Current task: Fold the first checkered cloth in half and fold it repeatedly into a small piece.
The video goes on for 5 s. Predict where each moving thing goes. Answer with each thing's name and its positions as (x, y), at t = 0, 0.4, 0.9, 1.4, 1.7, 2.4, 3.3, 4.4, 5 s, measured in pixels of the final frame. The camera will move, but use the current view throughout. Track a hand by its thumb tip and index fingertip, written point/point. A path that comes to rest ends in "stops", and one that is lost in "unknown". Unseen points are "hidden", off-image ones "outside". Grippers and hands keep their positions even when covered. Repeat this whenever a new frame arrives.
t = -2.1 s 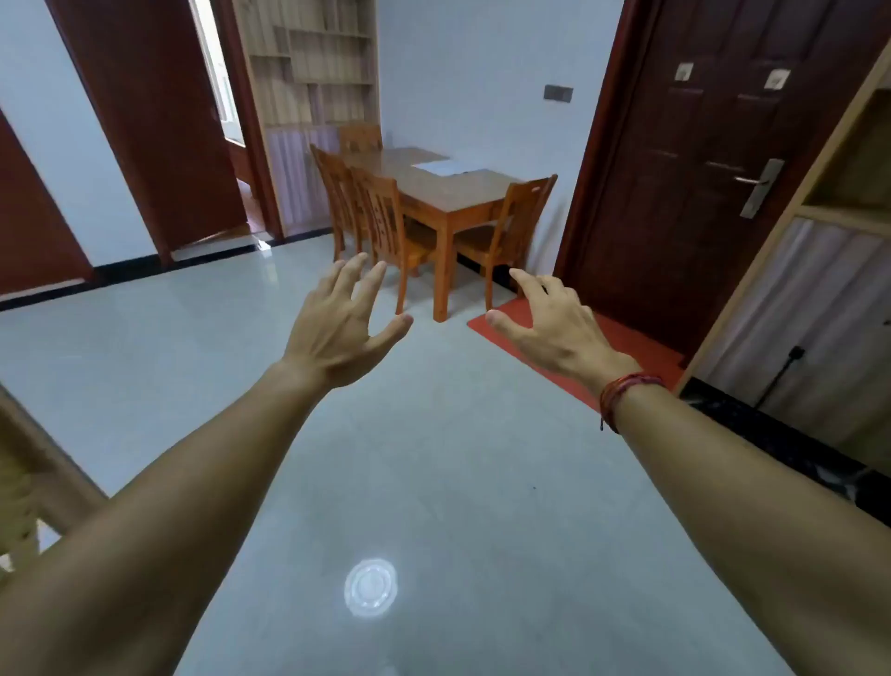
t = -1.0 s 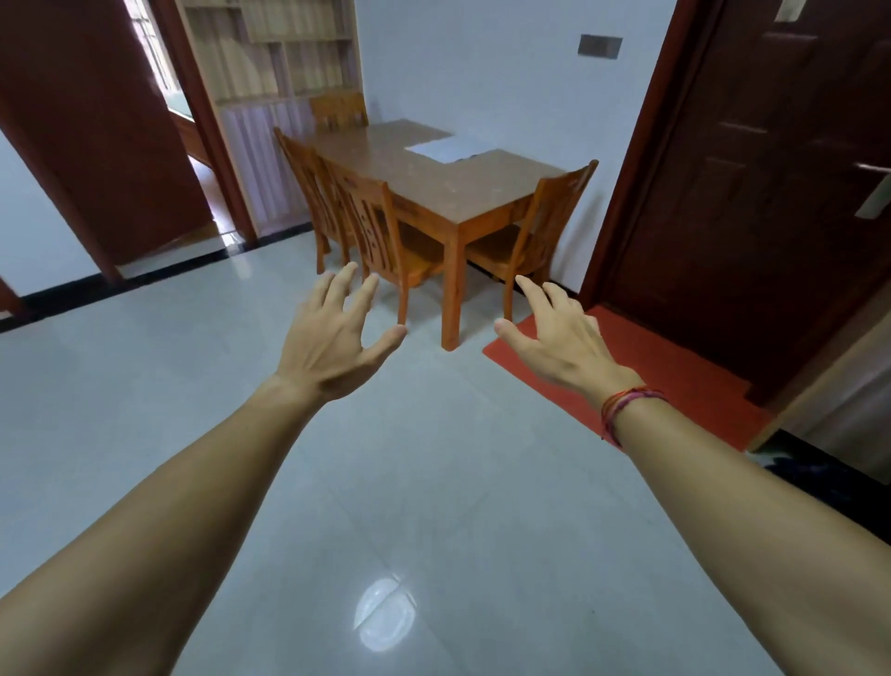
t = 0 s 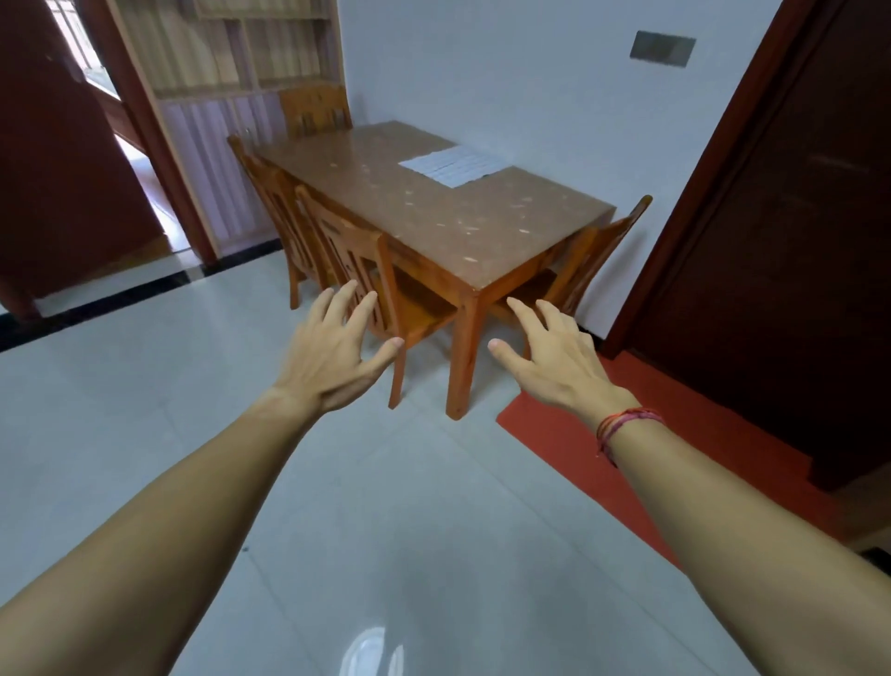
left hand: (398, 336)/(368, 291) (406, 245)/(385, 218) (412, 183)/(394, 166) (396, 156)/(386, 143) (403, 149)/(395, 141) (417, 137)/(409, 131) (431, 154)/(426, 151) (442, 180)/(441, 186) (440, 172)/(438, 172)
right hand: (495, 337)/(514, 294) (474, 250)/(487, 225) (460, 191)/(471, 176) (442, 163)/(454, 153) (444, 157)/(455, 148) (448, 146)/(459, 143) (448, 159)/(458, 153) (444, 184)/(454, 177) (454, 182)/(453, 171)

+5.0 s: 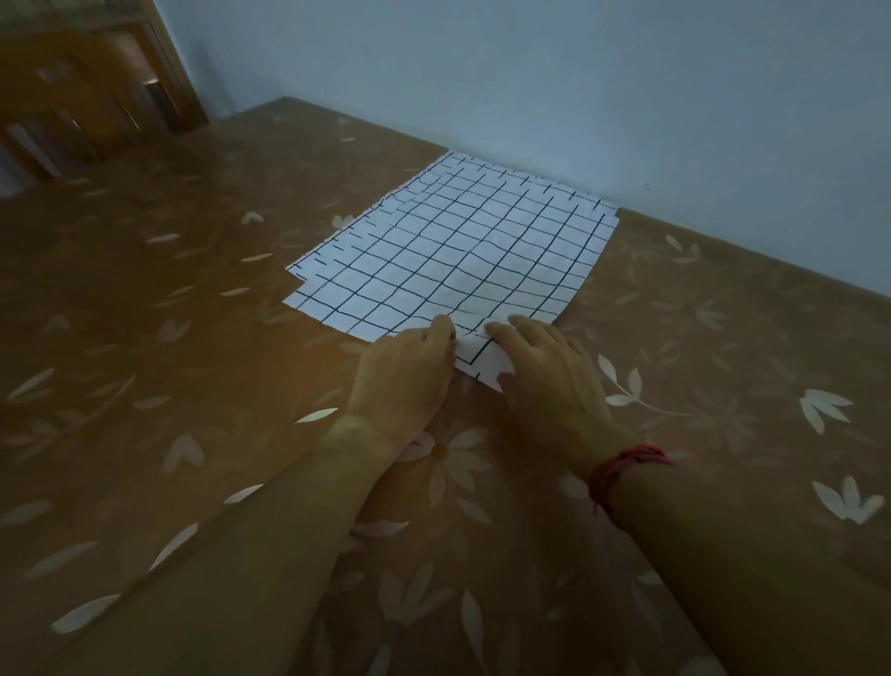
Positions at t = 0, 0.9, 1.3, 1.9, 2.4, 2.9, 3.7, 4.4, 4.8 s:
white checkered cloth: (462, 268) (570, 416) (692, 639) outside outside outside outside outside outside
left hand: (446, 344)/(438, 347) (366, 565)/(367, 576) outside unknown
right hand: (504, 373)/(492, 323) (735, 653)/(705, 636) outside unknown

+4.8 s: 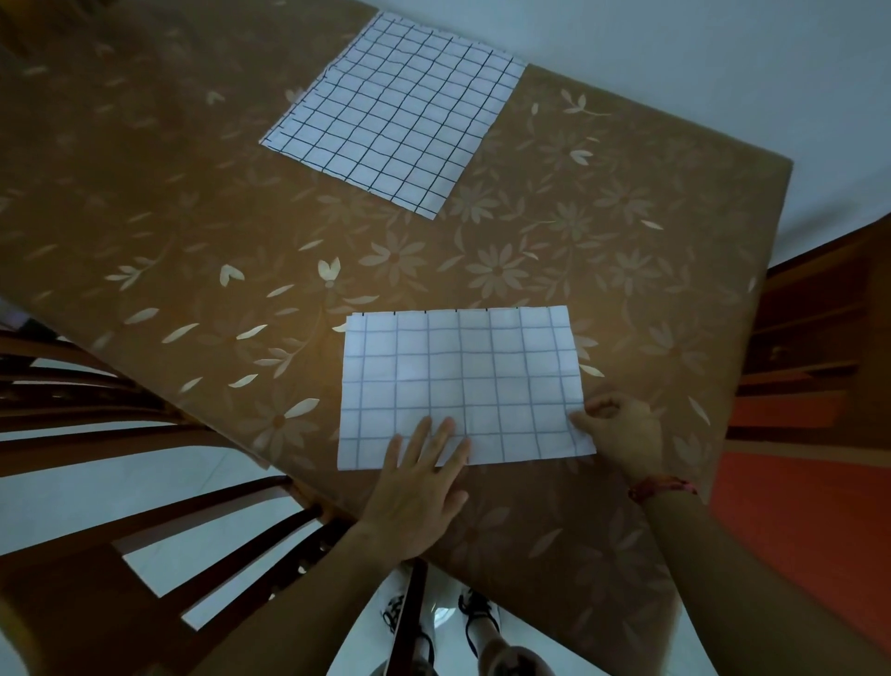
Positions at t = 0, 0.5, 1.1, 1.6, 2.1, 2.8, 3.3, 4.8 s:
white checkered cloth: (464, 386) (463, 383) (463, 384) (462, 386) (462, 390) (462, 389) (464, 388) (504, 431)
left hand: (462, 491)/(460, 443) (462, 486)/(458, 439) (456, 487)/(454, 437) (423, 512)/(408, 456) (390, 525)/(360, 458) (442, 490)/(427, 439) (441, 498)/(427, 453) (479, 509)/(521, 467)
right hand: (570, 412)/(584, 411) (570, 406)/(585, 406) (467, 494)/(475, 440) (460, 500)/(468, 447) (534, 497)/(570, 441) (577, 412)/(577, 416) (579, 401)/(580, 414) (586, 503)/(592, 444)

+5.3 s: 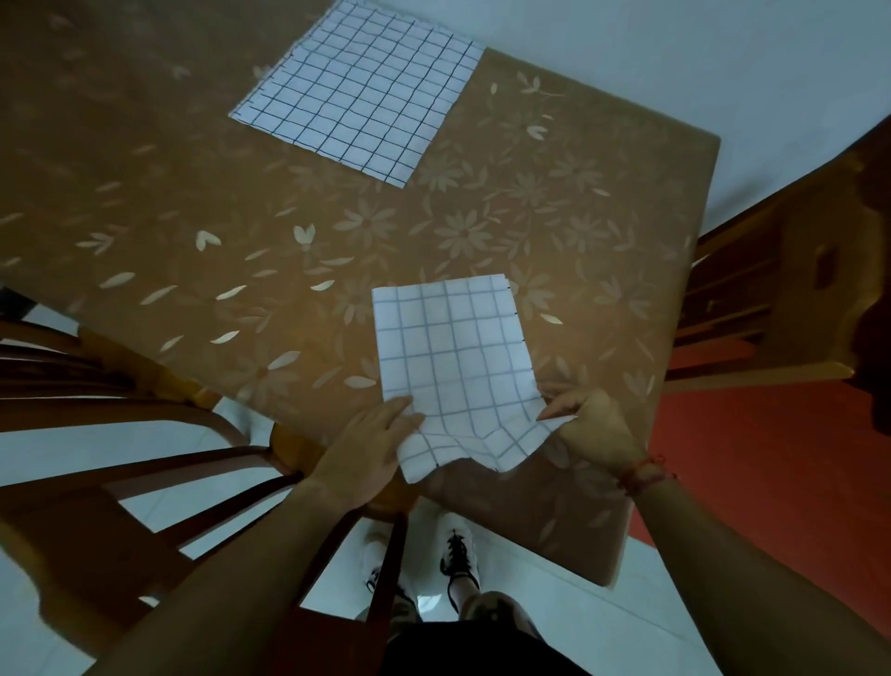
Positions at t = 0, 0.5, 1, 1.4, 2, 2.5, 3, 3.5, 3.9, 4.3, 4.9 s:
white checkered cloth: (459, 376) (450, 375) (443, 352) (445, 362) (451, 379) (457, 371) (448, 396) (446, 401) (448, 411) stops
left hand: (395, 450)/(420, 416) (386, 425)/(397, 410) (377, 356)/(375, 380) (372, 359)/(382, 371) (377, 381)/(373, 395) (377, 377)/(385, 378) (375, 400)/(376, 390) (369, 411)/(354, 382) (371, 428)/(361, 401) (371, 417)/(363, 404) (415, 499)/(421, 447)

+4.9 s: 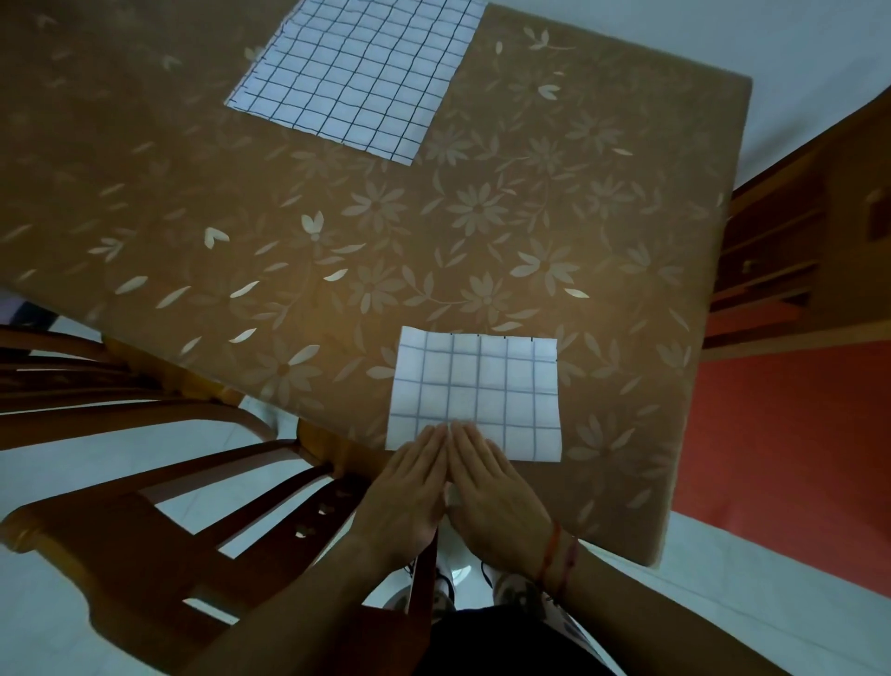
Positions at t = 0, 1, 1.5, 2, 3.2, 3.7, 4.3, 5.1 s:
white checkered cloth: (476, 394) (476, 396) (476, 395) (473, 383) (484, 396) (479, 403) (474, 367) (467, 363)
left hand: (448, 489)/(450, 436) (402, 429)/(399, 424) (403, 427)/(396, 435) (384, 408)/(388, 412) (445, 468)/(474, 410) (426, 446)/(432, 424) (422, 399)/(413, 413) (416, 385)/(412, 353)
right hand: (446, 489)/(450, 440) (553, 427)/(558, 429) (543, 423)/(562, 454) (534, 402)/(546, 416) (542, 399)/(530, 379) (535, 450)/(526, 424) (516, 385)/(518, 386) (500, 355)/(510, 332)

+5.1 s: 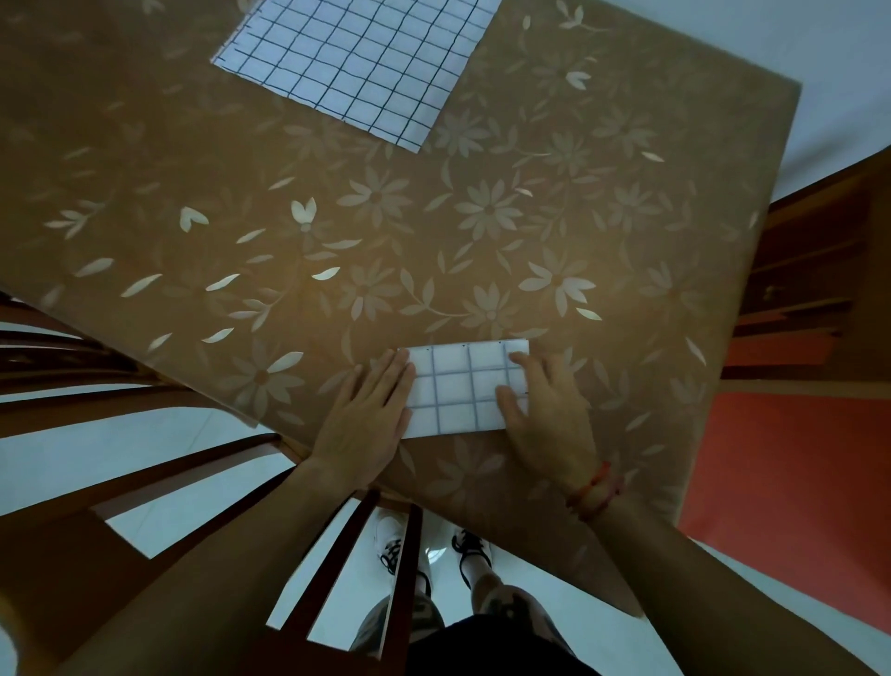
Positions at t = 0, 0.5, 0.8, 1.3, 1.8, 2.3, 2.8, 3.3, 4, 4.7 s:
white checkered cloth: (464, 387) (466, 387) (466, 386) (463, 385) (473, 384) (463, 386) (465, 388) (466, 388) (463, 409) (456, 417)
left hand: (406, 407)/(404, 369) (412, 412)/(403, 369) (415, 408)/(404, 364) (415, 411)/(403, 366) (419, 412)/(404, 364) (416, 413)/(405, 363) (417, 414)/(407, 359) (415, 407)/(410, 359) (416, 454)/(426, 413) (408, 459)/(419, 440)
right hand: (501, 384)/(515, 357) (415, 448)/(432, 407) (413, 457)/(431, 410) (490, 461)/(520, 408) (419, 399)/(435, 341) (499, 377)/(502, 341) (477, 349)/(476, 340) (489, 351)/(498, 358) (484, 426)/(488, 424) unknown

